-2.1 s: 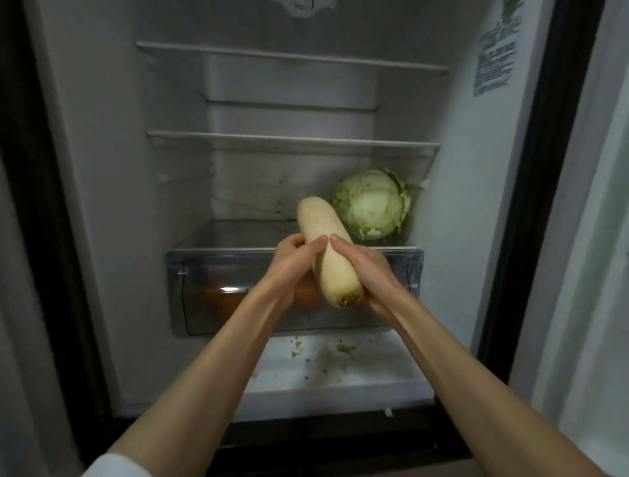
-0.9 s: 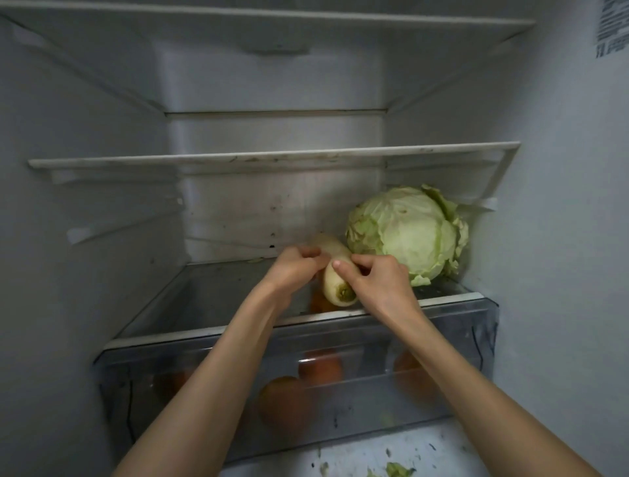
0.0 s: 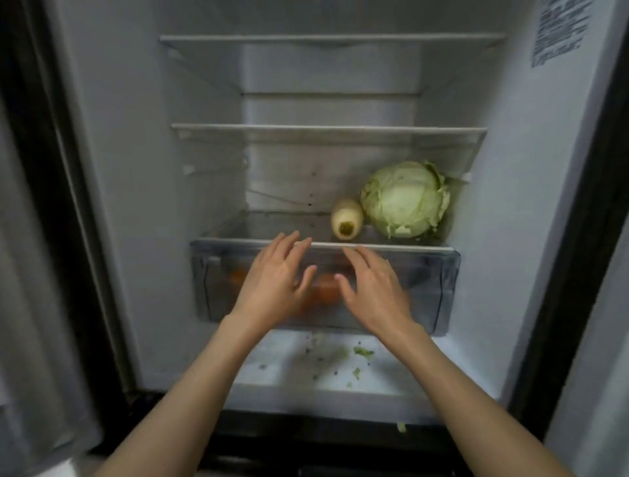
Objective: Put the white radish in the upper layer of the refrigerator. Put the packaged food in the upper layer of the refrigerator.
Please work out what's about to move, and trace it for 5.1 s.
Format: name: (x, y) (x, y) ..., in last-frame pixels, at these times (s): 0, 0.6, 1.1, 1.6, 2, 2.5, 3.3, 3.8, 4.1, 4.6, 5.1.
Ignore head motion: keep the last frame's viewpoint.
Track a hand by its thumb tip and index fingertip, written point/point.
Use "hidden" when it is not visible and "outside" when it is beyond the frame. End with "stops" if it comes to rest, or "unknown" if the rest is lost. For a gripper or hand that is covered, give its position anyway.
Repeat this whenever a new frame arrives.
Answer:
left hand: (315, 268)/(305, 246) outside unknown
right hand: (337, 272)/(346, 242) outside unknown

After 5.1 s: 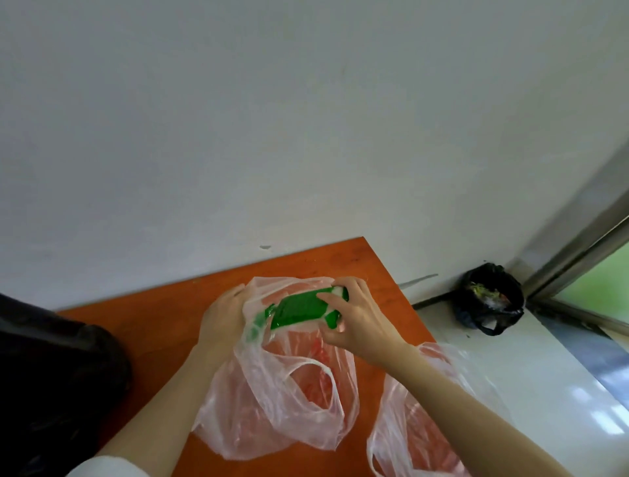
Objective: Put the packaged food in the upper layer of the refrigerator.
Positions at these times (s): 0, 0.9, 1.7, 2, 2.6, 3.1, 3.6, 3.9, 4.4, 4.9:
green and white food packet: (300, 309) (435, 342) hidden hidden hidden hidden hidden hidden hidden hidden
clear plastic bag: (280, 374) (310, 329) stops
left hand: (254, 308)/(255, 280) (413, 369)/(427, 321) unknown
right hand: (324, 327)/(322, 295) (478, 369)/(505, 334) unknown

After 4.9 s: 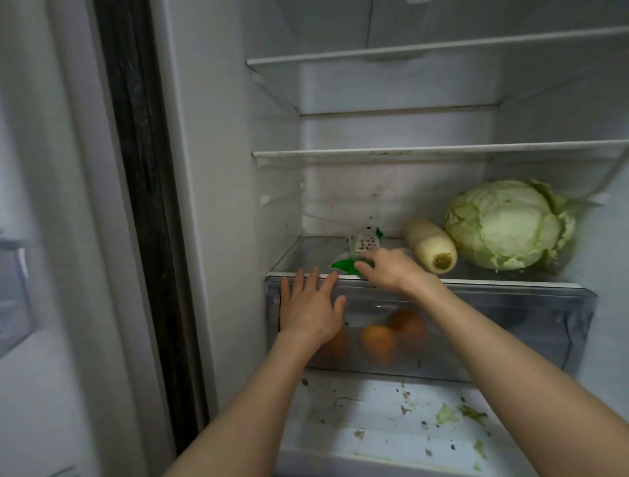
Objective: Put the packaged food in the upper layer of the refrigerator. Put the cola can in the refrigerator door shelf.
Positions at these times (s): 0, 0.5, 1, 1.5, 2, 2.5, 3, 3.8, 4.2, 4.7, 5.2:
green and white food packet: (361, 252) (376, 272) (376, 272) hidden hidden hidden hidden hidden hidden hidden hidden
left hand: (342, 293)/(334, 268) (331, 423)/(308, 357) unknown
right hand: (356, 260)/(358, 253) (377, 409)/(375, 339) unknown

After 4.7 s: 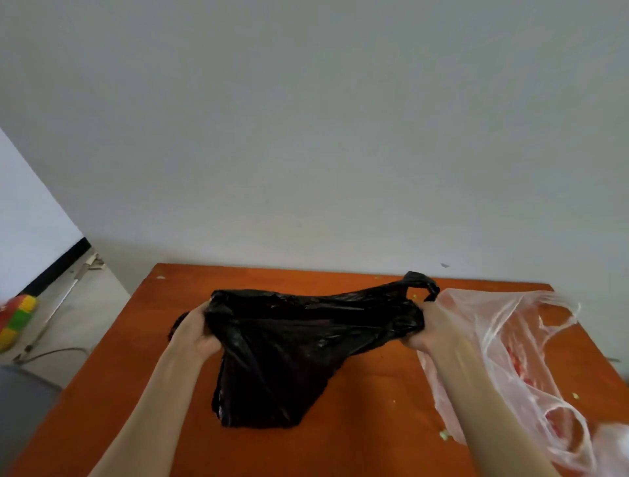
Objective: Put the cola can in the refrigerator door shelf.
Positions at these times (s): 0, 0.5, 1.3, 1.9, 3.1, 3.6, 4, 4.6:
black plastic bag: (295, 349) (306, 336) (303, 353) (303, 374) (304, 342) (298, 380) (299, 371) (301, 359)
left hand: (223, 299)/(240, 297) (233, 280)/(235, 278) (225, 283)/(218, 268) (242, 378)/(251, 337) (297, 324)/(297, 320) (229, 439)/(255, 360) (268, 351)/(280, 323) (298, 353)/(301, 327)
right hand: (404, 306)/(411, 303) (422, 286)/(419, 289) (356, 290)/(353, 288) (395, 359)/(389, 325) (347, 329)/(348, 327) (360, 413)/(360, 347) (337, 363)/(350, 352) (339, 393)/(332, 371)

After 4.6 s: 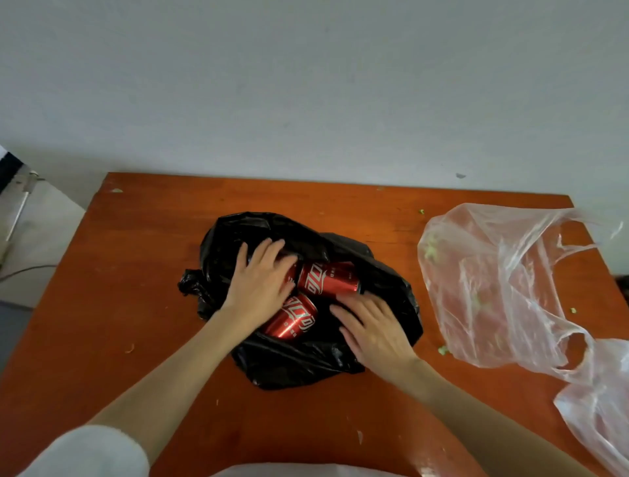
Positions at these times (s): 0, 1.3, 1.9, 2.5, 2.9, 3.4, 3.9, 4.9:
red cola can: (291, 318) (289, 321) (408, 391) hidden hidden hidden hidden hidden
red cola can: (329, 280) (325, 296) (525, 436) hidden hidden hidden hidden hidden
left hand: (293, 284)/(295, 254) (298, 339)/(275, 301) (412, 365)/(393, 305) unknown
right hand: (341, 325)/(333, 303) (327, 317)/(346, 284) (487, 391)/(507, 371) unknown

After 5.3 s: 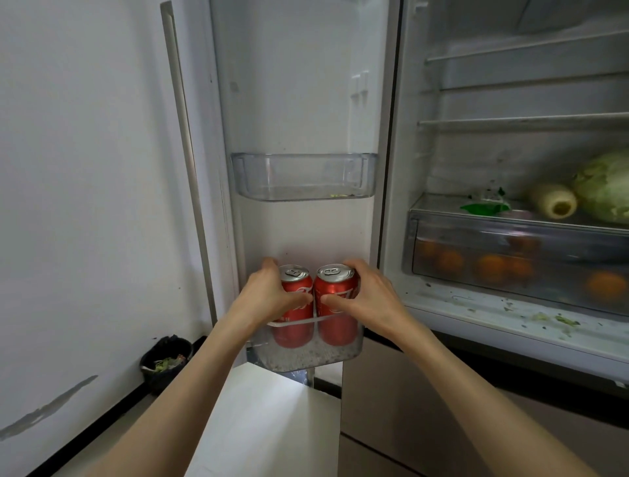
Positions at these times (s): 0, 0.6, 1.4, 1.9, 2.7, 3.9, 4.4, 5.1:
left hand: (311, 296)/(280, 263) (273, 308)/(256, 258) unknown
right hand: (322, 296)/(338, 264) (287, 295)/(301, 252) unknown

